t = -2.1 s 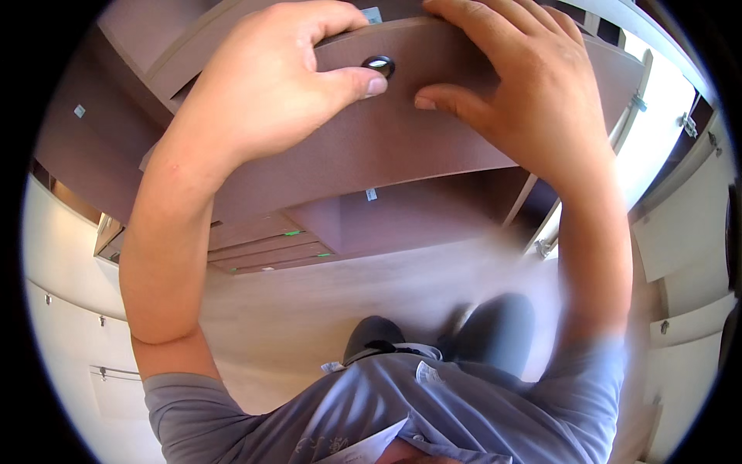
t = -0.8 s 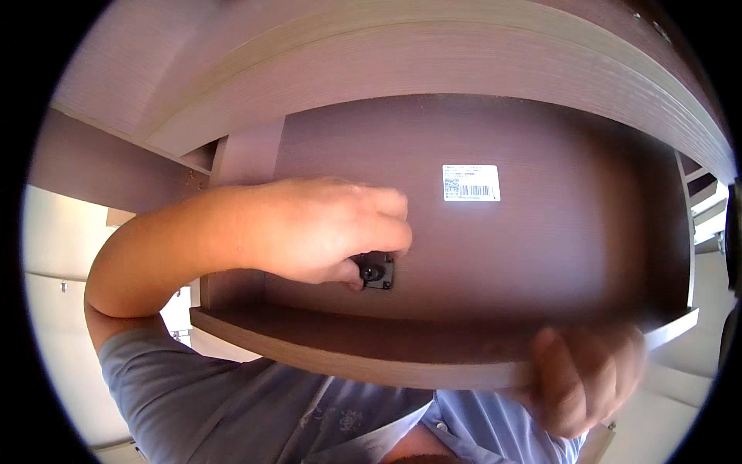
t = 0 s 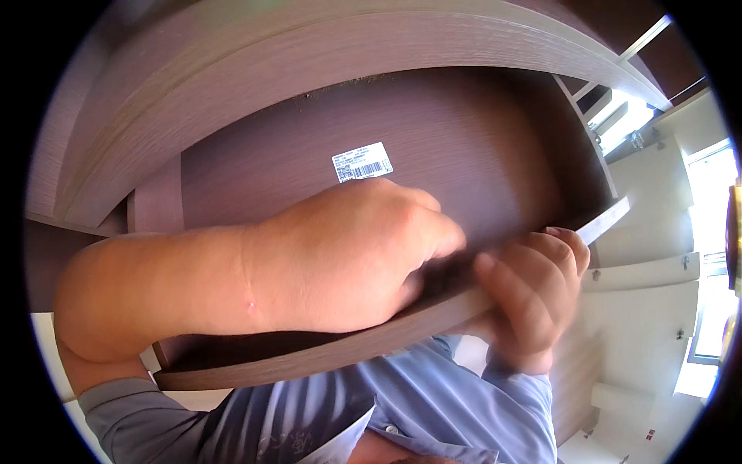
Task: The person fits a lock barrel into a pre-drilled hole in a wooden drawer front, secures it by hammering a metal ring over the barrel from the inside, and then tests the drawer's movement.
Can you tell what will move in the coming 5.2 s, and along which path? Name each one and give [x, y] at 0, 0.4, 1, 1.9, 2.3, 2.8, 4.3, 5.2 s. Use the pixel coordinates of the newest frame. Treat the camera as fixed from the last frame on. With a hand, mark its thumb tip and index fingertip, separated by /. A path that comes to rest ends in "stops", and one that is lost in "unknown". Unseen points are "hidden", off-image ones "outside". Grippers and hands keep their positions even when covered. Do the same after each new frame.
wooden drawer: [388, 209] [401, 214] [408, 202] [391, 223] [396, 223] [402, 250] [409, 296] [400, 302]
black drawer lock with barrel: [443, 274] [423, 267] [443, 268] [412, 264] [418, 240] [407, 227] [422, 234] [436, 275]
left hand: [406, 276]/[443, 250] [395, 279]/[428, 249] [435, 339]/[433, 245] [388, 346]/[377, 273] [404, 315]/[374, 269] [393, 299]/[379, 255] [388, 303]/[370, 268] [431, 314]/[385, 280]
right hand: [432, 320]/[483, 256] [432, 321]/[480, 255] [436, 320]/[480, 254] [469, 304]/[467, 246] [465, 275]/[470, 234] [455, 264]/[458, 221] [461, 275]/[463, 231] [459, 278]/[443, 235]

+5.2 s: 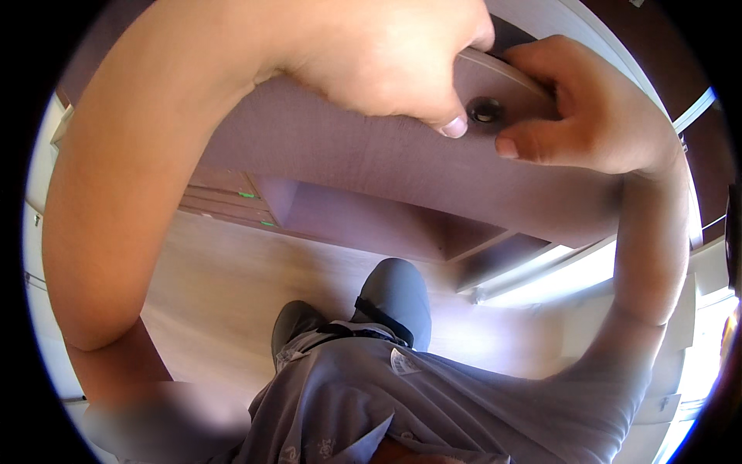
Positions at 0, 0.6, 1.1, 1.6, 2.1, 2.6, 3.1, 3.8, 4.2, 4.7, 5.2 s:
wooden drawer: [423, 145] [429, 142] [436, 148] [441, 149] [440, 143] [474, 131] [476, 105] [464, 101] [465, 103] [461, 122] [449, 100]
black drawer lock with barrel: [486, 113] [455, 50] [444, 54] [438, 56] [434, 55] [414, 179] [415, 194] [416, 216] [417, 198] [417, 175] [417, 151]
left hand: [472, 118]/[433, 78] [436, 116]/[449, 69] [427, 124]/[446, 64] [436, 123]/[432, 70] [417, 123]/[429, 77] [524, 80]/[452, 127] [514, 136]/[428, 169] [509, 96]/[466, 159] [497, 145]/[434, 167] [496, 130]/[431, 155] [411, 142]/[455, 85]
right hand: [503, 154]/[499, 110] [502, 137]/[519, 99] [503, 141]/[512, 108] [501, 147]/[507, 113] [505, 136]/[510, 91] [530, 237]/[569, 201] [530, 224]/[577, 196] [530, 219]/[574, 194] [530, 208]/[578, 190] [521, 228]/[564, 193] [518, 198]/[567, 159]

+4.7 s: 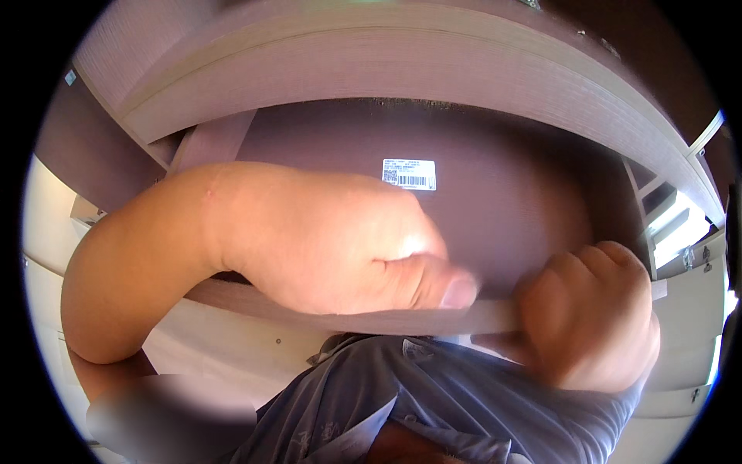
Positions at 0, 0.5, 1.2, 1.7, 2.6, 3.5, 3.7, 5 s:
wooden drawer: [441, 232] [419, 232] [403, 301] [409, 320] [398, 319] hidden hidden [366, 166]
black drawer lock with barrel: [429, 269] [424, 255] [440, 226] [441, 242] [446, 231] [419, 244] stops
small dark metal ring: [278, 341] [278, 341] [278, 341] [278, 341] [278, 341] [278, 341] [278, 341] [328, 299]
left hand: [452, 295]/[405, 293] [370, 327]/[414, 240] [376, 280]/[401, 226] [377, 305]/[393, 254] [371, 290]/[411, 224] [246, 317]/[246, 313] [281, 348]/[279, 348] [336, 301]/[334, 297]
right hand: [498, 336]/[543, 303] [495, 313]/[547, 276] [475, 304]/[509, 246] [463, 319]/[487, 263] [469, 318]/[482, 272] unknown

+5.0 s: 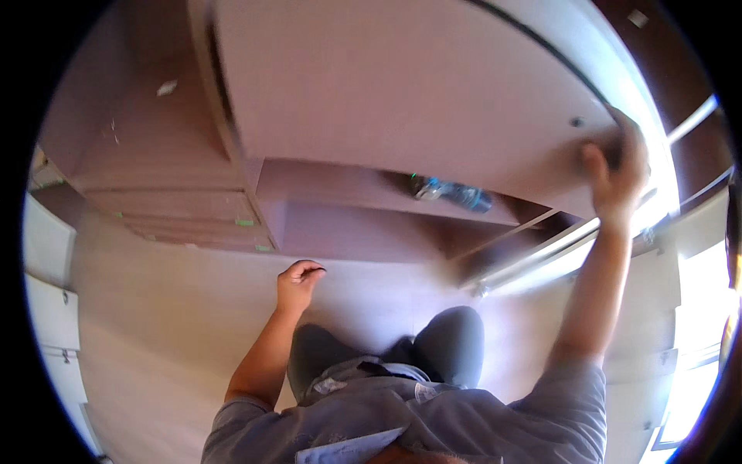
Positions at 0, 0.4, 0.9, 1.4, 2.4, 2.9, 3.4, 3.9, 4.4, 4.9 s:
wooden drawer: [429, 99] [528, 135] [577, 194] [583, 194] [564, 191] [546, 197] [534, 198] [534, 198] [527, 205] [534, 201]
small dark metal ring: [315, 269] [369, 245] [561, 157] [561, 154] [539, 143] [555, 151] [555, 134] [557, 137] hidden hidden
left hand: [321, 273]/[318, 269] [475, 182]/[494, 174] [551, 160]/[577, 153] [555, 152]/[572, 148] [549, 149]/[544, 96] [549, 164]/[553, 102] [581, 167]/[566, 116] [578, 169]/[564, 123] [575, 154]/[565, 115] [580, 173]/[575, 127]
right hand: [582, 141]/[608, 109] [578, 150]/[611, 110] [587, 184]/[630, 148] [588, 184]/[629, 149] [584, 181]/[614, 159] [585, 165]/[607, 143] [584, 162]/[602, 143] [587, 165]/[604, 152] [587, 171]/[599, 158] [579, 161]/[603, 150]

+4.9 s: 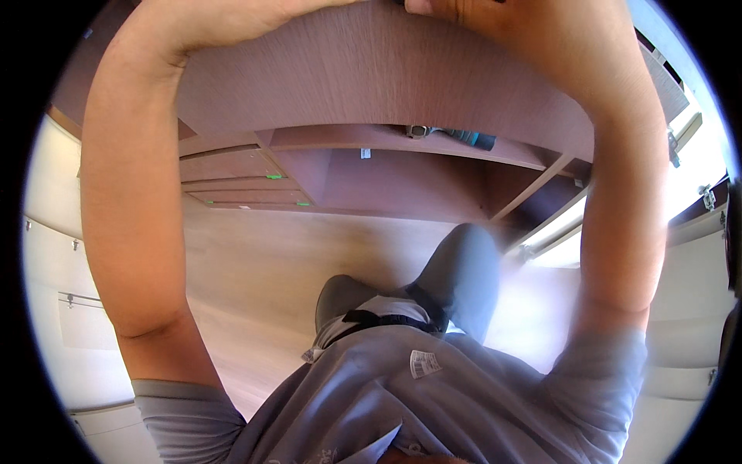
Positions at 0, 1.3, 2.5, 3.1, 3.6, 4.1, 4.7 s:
wooden drawer: [388, 70] [395, 60] [408, 46] [414, 39] [416, 35] [414, 29] [410, 47]
left hand: [412, 12]/outside outside outside outside outside outside outside
right hand: [440, 8]/outside outside outside outside outside outside outside

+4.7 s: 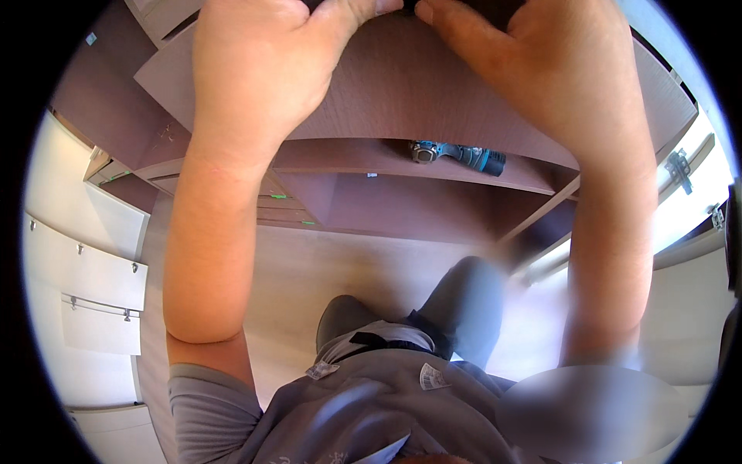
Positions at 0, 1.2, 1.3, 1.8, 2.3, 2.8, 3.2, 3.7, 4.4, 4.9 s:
wooden drawer: [406, 81] [355, 78] [359, 81] [353, 84] [364, 87] [361, 85] [353, 88] [356, 85] [363, 86] [369, 89]
small dark metal ring: [410, 5] [425, 0] [437, 5] [422, 3] [428, 5] [438, 0] [420, 2] outside [432, 9] [435, 11]
left hand: [403, 6]/outside [423, 4]/outside [431, 7]/outside [422, 10]/outside [427, 19]/outside [448, 2]/outside [419, 18]/outside [437, 0]/outside [412, 3]/outside outside

